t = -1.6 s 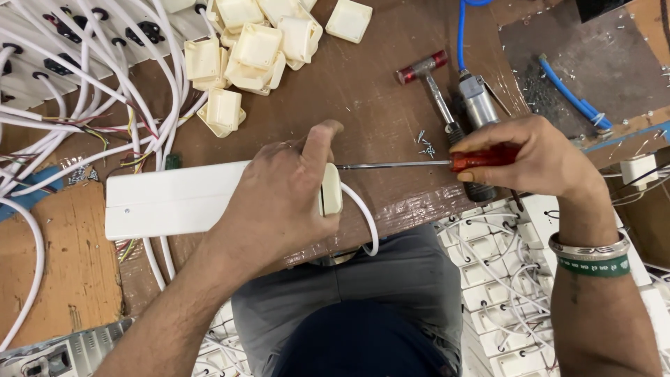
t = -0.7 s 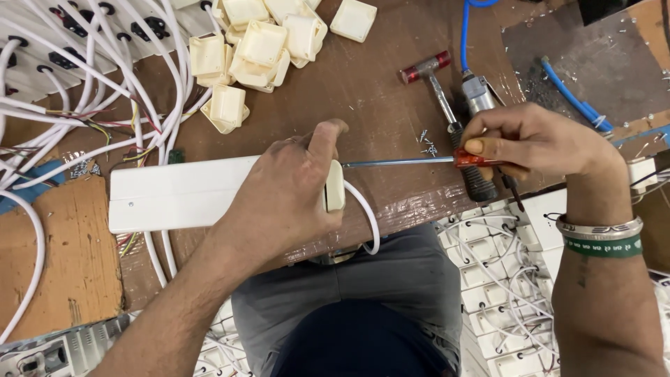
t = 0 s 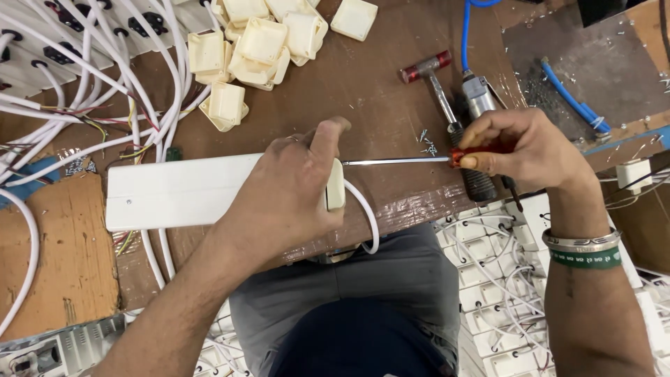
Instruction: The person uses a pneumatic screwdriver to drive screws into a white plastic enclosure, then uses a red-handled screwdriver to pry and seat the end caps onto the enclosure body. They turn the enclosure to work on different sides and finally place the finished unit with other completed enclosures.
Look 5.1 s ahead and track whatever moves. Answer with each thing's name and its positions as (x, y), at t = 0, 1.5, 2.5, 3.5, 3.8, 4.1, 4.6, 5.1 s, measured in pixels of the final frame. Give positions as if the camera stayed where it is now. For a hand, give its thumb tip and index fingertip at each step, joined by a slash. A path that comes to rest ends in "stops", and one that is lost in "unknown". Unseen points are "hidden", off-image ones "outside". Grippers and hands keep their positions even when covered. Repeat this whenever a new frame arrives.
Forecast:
white enclosure with cable: (224, 193) (213, 207) (213, 207) (213, 207) (219, 210) (218, 207) stops
red-handled screwdriver: (433, 160) (439, 158) (440, 157) (438, 171) (420, 186) (427, 182) (415, 170) (419, 177)
left hand: (335, 199)/(341, 126) (417, 172)/(409, 163) (427, 164)/(408, 167) (363, 122)/(355, 96) (152, 168)/(130, 171) (139, 157)/(113, 177) (142, 155)/(116, 176) (140, 157)/(104, 166)
right hand: (468, 164)/(462, 149) (502, 136)/(502, 156) (496, 164)/(488, 133) (470, 182)/(468, 161) (451, 198)/(447, 172) (459, 188)/(455, 173) (439, 180)/(444, 153) (445, 187)/(446, 189)

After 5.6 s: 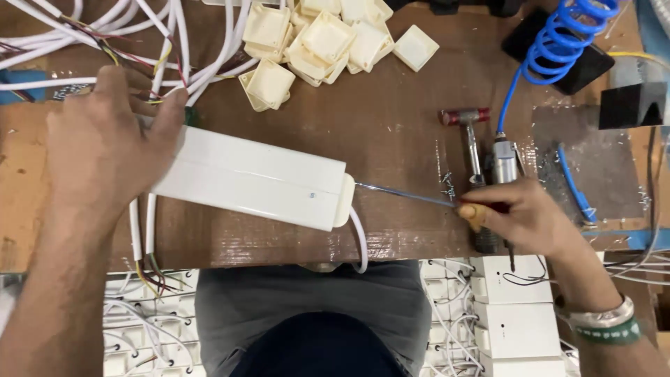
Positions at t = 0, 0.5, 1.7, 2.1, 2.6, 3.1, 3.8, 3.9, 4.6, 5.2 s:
red-handled screwdriver: (435, 201) (443, 191) (447, 187) (438, 195) (440, 199) (443, 196) (441, 193) (442, 194) (441, 193) (436, 195)
right hand: (468, 211)/(469, 203) (468, 206)/(474, 184) (472, 205)/(483, 187) (468, 220)/(462, 202) (468, 212)/(469, 211) (473, 213)/(476, 189) (472, 199)/(472, 186) (479, 193)/(474, 188) (476, 205)/(469, 200) (468, 210)/(462, 201)

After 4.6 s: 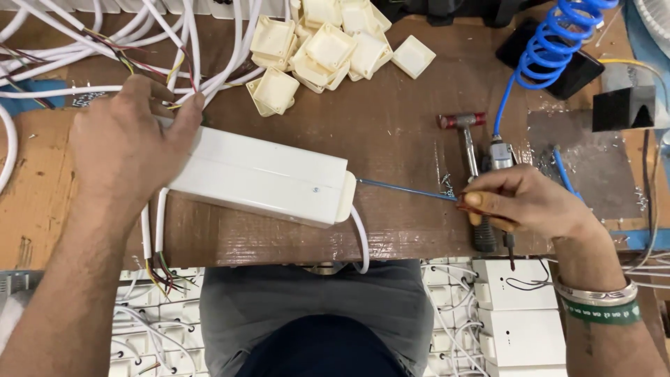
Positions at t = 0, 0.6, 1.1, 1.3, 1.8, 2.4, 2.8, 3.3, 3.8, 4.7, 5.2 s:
red-handled screwdriver: (440, 196) (434, 198) (439, 198) (437, 197) (438, 200) (433, 196) (433, 200) (434, 199) (435, 198) (435, 191) (423, 234)
left hand: (193, 100)/(153, 102) (192, 104)/(153, 106) (189, 103)/(153, 102) (190, 102)/(151, 98) (196, 102)/(155, 114) (192, 99)/(151, 103) (193, 99)/(155, 113) (194, 100)/(158, 115) (191, 100)/(154, 112) (191, 93)/(159, 105) (192, 92)/(159, 99)
right hand: (474, 206)/(467, 202) (466, 212)/(460, 203) (474, 198)/(467, 203) (471, 219)/(471, 197) (471, 213)/(468, 203) (457, 224)/(457, 207) (466, 214)/(465, 216) (465, 211)/(463, 205) (464, 211)/(465, 195) (461, 209)/(457, 195) (448, 254)/(453, 239)

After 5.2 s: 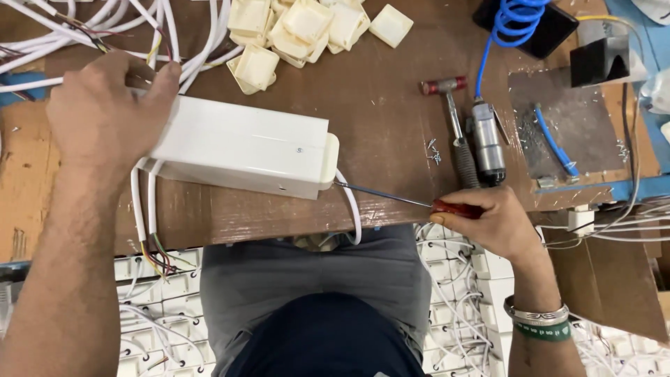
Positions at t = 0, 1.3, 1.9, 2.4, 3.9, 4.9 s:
white enclosure with cable: (224, 142) (214, 107) (214, 105) (221, 98) (203, 106) (199, 104)
red-handled screwdriver: (412, 202) (405, 164) (405, 164) (402, 162) (399, 168) (413, 161)
left hand: (169, 70)/(136, 80) (323, 162)/(331, 83) (321, 158)/(334, 89) (325, 152)/(339, 85) (322, 156)/(326, 91) (320, 152)/(318, 93)
right hand: (438, 218)/(441, 204) (426, 179)/(434, 163) (429, 185)/(430, 170) (427, 176)/(431, 167) (425, 167)/(425, 168) (437, 179)/(440, 160)

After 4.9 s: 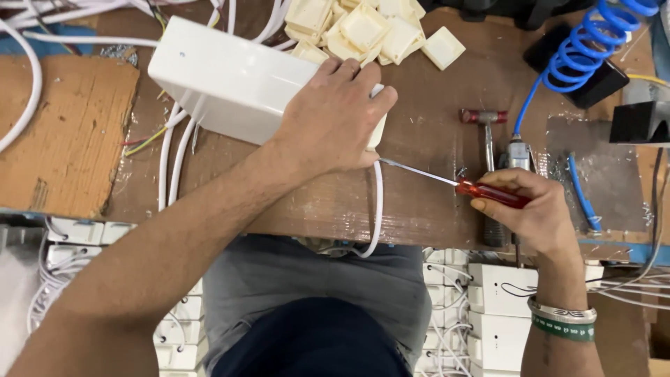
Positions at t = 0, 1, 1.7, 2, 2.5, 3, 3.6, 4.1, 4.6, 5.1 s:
white enclosure with cable: (264, 90) (285, 94) (288, 90) (300, 91) (331, 91) (327, 99) (333, 97) (326, 98) (296, 91) (273, 93)
red-handled screwdriver: (452, 183) (445, 181) (457, 174) (458, 174) (469, 181) (465, 182) (459, 175) (450, 174) (446, 172) (462, 150)
left hand: (368, 157)/(381, 100) (383, 154)/(398, 98) (385, 148)/(396, 98) (391, 148)/(400, 101) (379, 145)/(386, 107) (391, 148)/(404, 107) (387, 147)/(396, 106) (379, 142)/(388, 104) (394, 146)/(399, 98) (403, 136)/(403, 80)
right hand: (475, 204)/(480, 187) (465, 185)/(462, 188) (467, 193)/(469, 179) (469, 192)/(471, 176) (458, 193)/(481, 190) (459, 201)/(486, 193) (451, 180)/(483, 188) (437, 170)/(461, 186) (438, 155)/(458, 187) (453, 161)/(469, 158)

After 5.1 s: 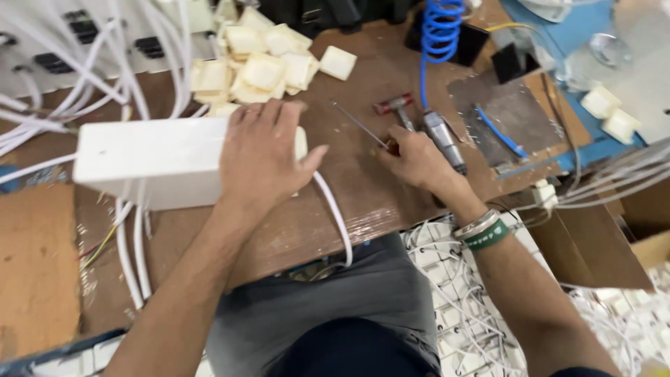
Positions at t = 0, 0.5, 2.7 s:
white enclosure with cable: (191, 161) (160, 169) (456, 201)
red-handled screwdriver: (379, 141) (341, 138) hidden
left hand: (319, 151)/(296, 107) (194, 125)/(202, 103) (407, 174)/(413, 179)
right hand: (378, 153)/(390, 146) (266, 200)/(272, 104) (530, 270)/(515, 229)

